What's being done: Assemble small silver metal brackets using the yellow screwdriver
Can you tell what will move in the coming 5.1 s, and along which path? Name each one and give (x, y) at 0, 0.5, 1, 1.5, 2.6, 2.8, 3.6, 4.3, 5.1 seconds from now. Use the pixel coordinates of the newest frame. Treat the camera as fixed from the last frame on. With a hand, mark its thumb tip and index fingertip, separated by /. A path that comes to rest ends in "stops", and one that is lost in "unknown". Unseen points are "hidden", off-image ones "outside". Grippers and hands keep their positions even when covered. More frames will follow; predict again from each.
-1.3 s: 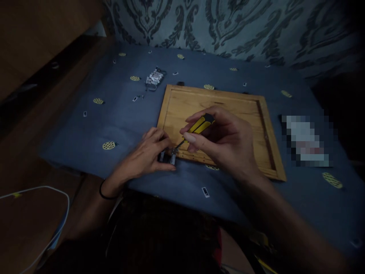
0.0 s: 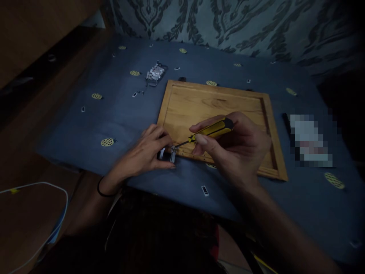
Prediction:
yellow and black screwdriver: (208, 132) (202, 133) (206, 134) (211, 130) (204, 135) (206, 137) (212, 133) (207, 135) (204, 138)
right hand: (188, 136)/(203, 135) (187, 139)/(194, 133) (189, 140)/(208, 140) (198, 131)/(211, 136) (189, 140)/(194, 138) (184, 143)/(203, 140) (201, 129)/(205, 132) (187, 141)/(196, 132) (180, 143)/(198, 143)

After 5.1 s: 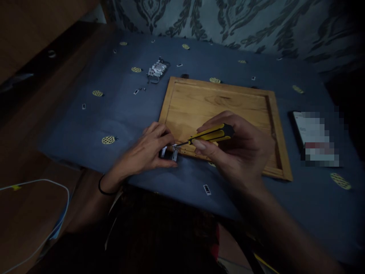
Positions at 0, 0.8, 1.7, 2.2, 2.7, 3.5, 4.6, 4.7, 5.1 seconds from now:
yellow and black screwdriver: (208, 136) (208, 136) (224, 130) (215, 131) (212, 133) (210, 133) (210, 136) stops
right hand: (183, 141)/(202, 141) (187, 143)/(190, 132) (204, 127)/(211, 125) (198, 130)/(202, 131) (189, 137)/(198, 133) (189, 142)/(190, 132) (187, 143)/(190, 135) (188, 142)/(190, 136) (183, 143)/(203, 142)

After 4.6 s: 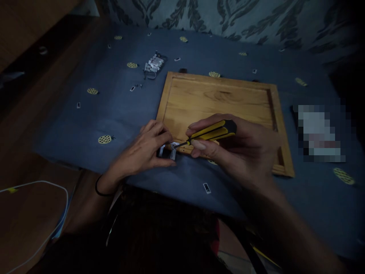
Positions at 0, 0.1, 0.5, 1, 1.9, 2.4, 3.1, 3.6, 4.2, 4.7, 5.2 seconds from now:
yellow and black screwdriver: (209, 133) (209, 132) (211, 135) (209, 133) (217, 124) (214, 125) (210, 127) (211, 128) (217, 126) (212, 128) (211, 131)
right hand: (185, 141)/(188, 133) (185, 141)/(188, 134) (180, 142)/(201, 140) (180, 145)/(204, 142) (197, 124)/(202, 123) (192, 130)/(198, 126) (188, 136)/(192, 124) (183, 140)/(200, 133) (189, 134)/(202, 129) (185, 140)/(200, 135) (184, 140)/(195, 129)

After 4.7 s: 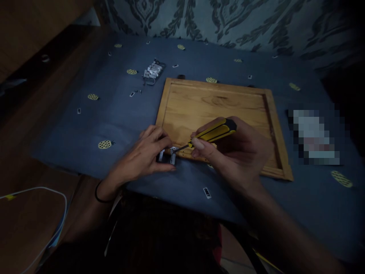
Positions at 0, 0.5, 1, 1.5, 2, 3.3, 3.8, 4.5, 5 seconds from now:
yellow and black screwdriver: (209, 135) (208, 138) (207, 137) (229, 134) (212, 134) (220, 129) (213, 131) (207, 132) (206, 138)
right hand: (184, 146)/(198, 141) (182, 146)/(193, 135) (184, 145)/(193, 141) (205, 133)/(214, 136) (194, 136)/(200, 139) (201, 128)/(206, 129) (191, 135)/(199, 130) (184, 144)/(191, 128) (179, 148)/(194, 139)

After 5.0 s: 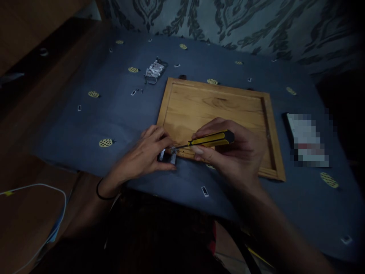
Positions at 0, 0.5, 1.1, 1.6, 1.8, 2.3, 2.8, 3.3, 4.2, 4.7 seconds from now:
yellow and black screwdriver: (208, 140) (207, 140) (214, 135) (209, 136) (209, 136) (208, 139) stops
right hand: (181, 149)/(196, 141) (183, 148)/(197, 141) (190, 140)/(200, 133) (190, 140)/(194, 136) (189, 141)/(193, 139) (182, 147)/(195, 142) (186, 149)/(189, 137) (180, 149)/(191, 144) (185, 149)/(191, 145) (183, 148)/(194, 145)

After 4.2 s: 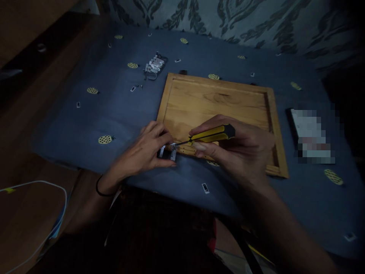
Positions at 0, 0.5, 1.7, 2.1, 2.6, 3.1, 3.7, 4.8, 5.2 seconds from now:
yellow and black screwdriver: (208, 135) (209, 136) (209, 133) (209, 133) (208, 137) (208, 135) (211, 135) stops
right hand: (185, 144)/(191, 140) (183, 143)/(195, 140) (184, 142)/(192, 134) (185, 142)/(190, 138) (180, 144)/(196, 141) (185, 146)/(189, 138) (180, 143)/(196, 138) (187, 137)/(197, 137) (187, 140)/(194, 136)

